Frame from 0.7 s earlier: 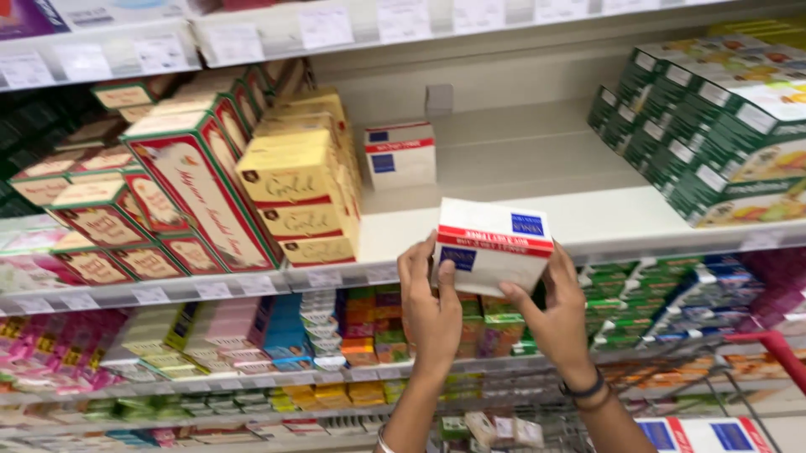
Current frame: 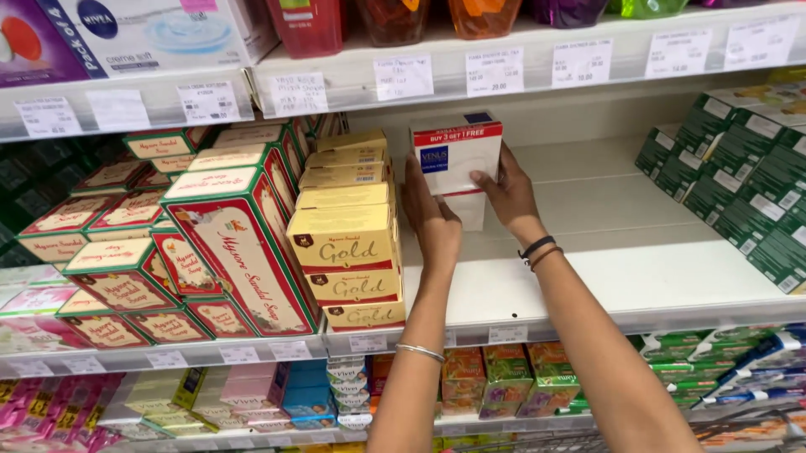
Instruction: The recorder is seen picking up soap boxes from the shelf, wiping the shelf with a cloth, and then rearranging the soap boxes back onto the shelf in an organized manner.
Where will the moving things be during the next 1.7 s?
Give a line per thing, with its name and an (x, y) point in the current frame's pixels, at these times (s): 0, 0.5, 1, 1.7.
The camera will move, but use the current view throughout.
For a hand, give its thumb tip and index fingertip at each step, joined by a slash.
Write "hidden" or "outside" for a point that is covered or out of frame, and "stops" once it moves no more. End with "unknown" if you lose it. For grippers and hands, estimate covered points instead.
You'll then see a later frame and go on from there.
white Venus soap box with red stripe: (457, 156) (442, 154) (437, 145) (436, 144)
white Venus soap box with red stripe: (461, 209) (461, 209) (446, 193) (439, 193)
left hand: (436, 199)/(409, 156) (420, 188)/(402, 180) (418, 178)/(399, 169) (442, 214)/(399, 196)
right hand: (471, 174)/(488, 133) (456, 178)/(468, 160) (449, 174)/(467, 146) (479, 164)/(470, 194)

